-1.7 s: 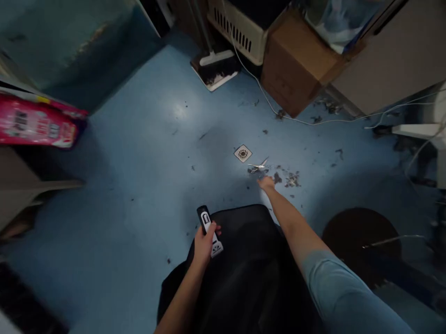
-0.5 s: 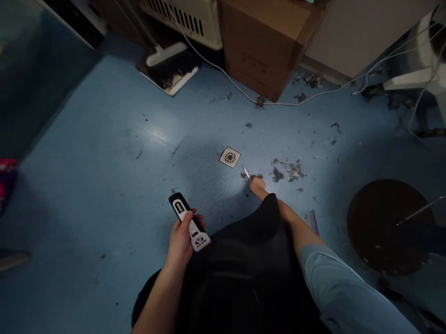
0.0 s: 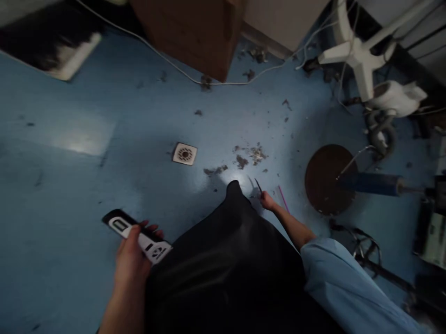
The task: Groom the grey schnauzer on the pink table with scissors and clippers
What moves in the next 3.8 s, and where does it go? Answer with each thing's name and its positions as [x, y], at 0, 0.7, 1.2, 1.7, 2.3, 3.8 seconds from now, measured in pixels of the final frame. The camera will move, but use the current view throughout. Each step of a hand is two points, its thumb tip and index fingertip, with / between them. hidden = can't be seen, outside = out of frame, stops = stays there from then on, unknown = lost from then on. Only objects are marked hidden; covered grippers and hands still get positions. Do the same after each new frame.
black and white electric clippers: [137, 237] [218, 238] hidden hidden hidden hidden
silver grooming scissors: hidden [282, 184] hidden hidden hidden outside
purple-backed metal comb: [281, 199] [274, 205] hidden hidden hidden hidden
left hand: [144, 225]/[149, 223] [230, 229]/[224, 223] unknown

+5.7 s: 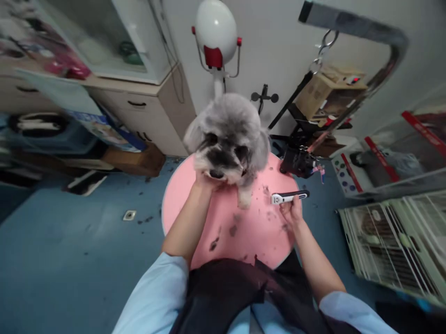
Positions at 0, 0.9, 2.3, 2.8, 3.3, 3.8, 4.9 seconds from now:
black and white electric clippers: [289, 197] [258, 161] [239, 201] [240, 195] [281, 216] [278, 173] hidden
grey schnauzer: [230, 148] [208, 142] [247, 130] [246, 127] [228, 137] [206, 147] [201, 156]
left hand: [208, 136]/[224, 141] [215, 165]/[212, 166] [240, 148]/[233, 158] [243, 150]/[237, 156] [258, 193]/[252, 191] [246, 168]/[240, 176] [221, 198]/[215, 205]
right hand: [294, 188]/[287, 196] [250, 167]/[251, 159] [238, 194]/[232, 191] [240, 193]/[232, 187] [269, 219]/[271, 211] [272, 171]/[268, 174] unknown

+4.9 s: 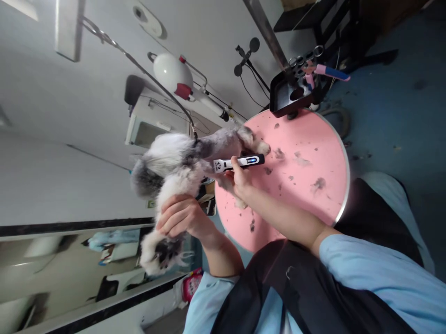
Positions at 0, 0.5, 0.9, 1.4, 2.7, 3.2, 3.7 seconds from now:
black and white electric clippers: hidden [231, 174] [241, 167] [229, 166] [263, 232] [251, 244] [280, 158]
grey schnauzer: [192, 167] [193, 169] [194, 173] [191, 176] [206, 180] [218, 174] [138, 181]
left hand: [169, 199]/[170, 205] [171, 215]/[173, 211] [172, 226]/[175, 221] [170, 230]/[178, 227] unknown

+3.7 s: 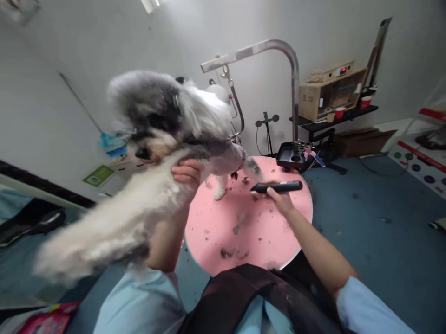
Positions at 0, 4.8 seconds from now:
black and white electric clippers: [276, 187] [235, 193]
grey schnauzer: [185, 148] [183, 69]
left hand: [177, 161]/[176, 153] [207, 119]/[203, 94]
right hand: [264, 186]/[266, 183] [227, 197]/[231, 188]

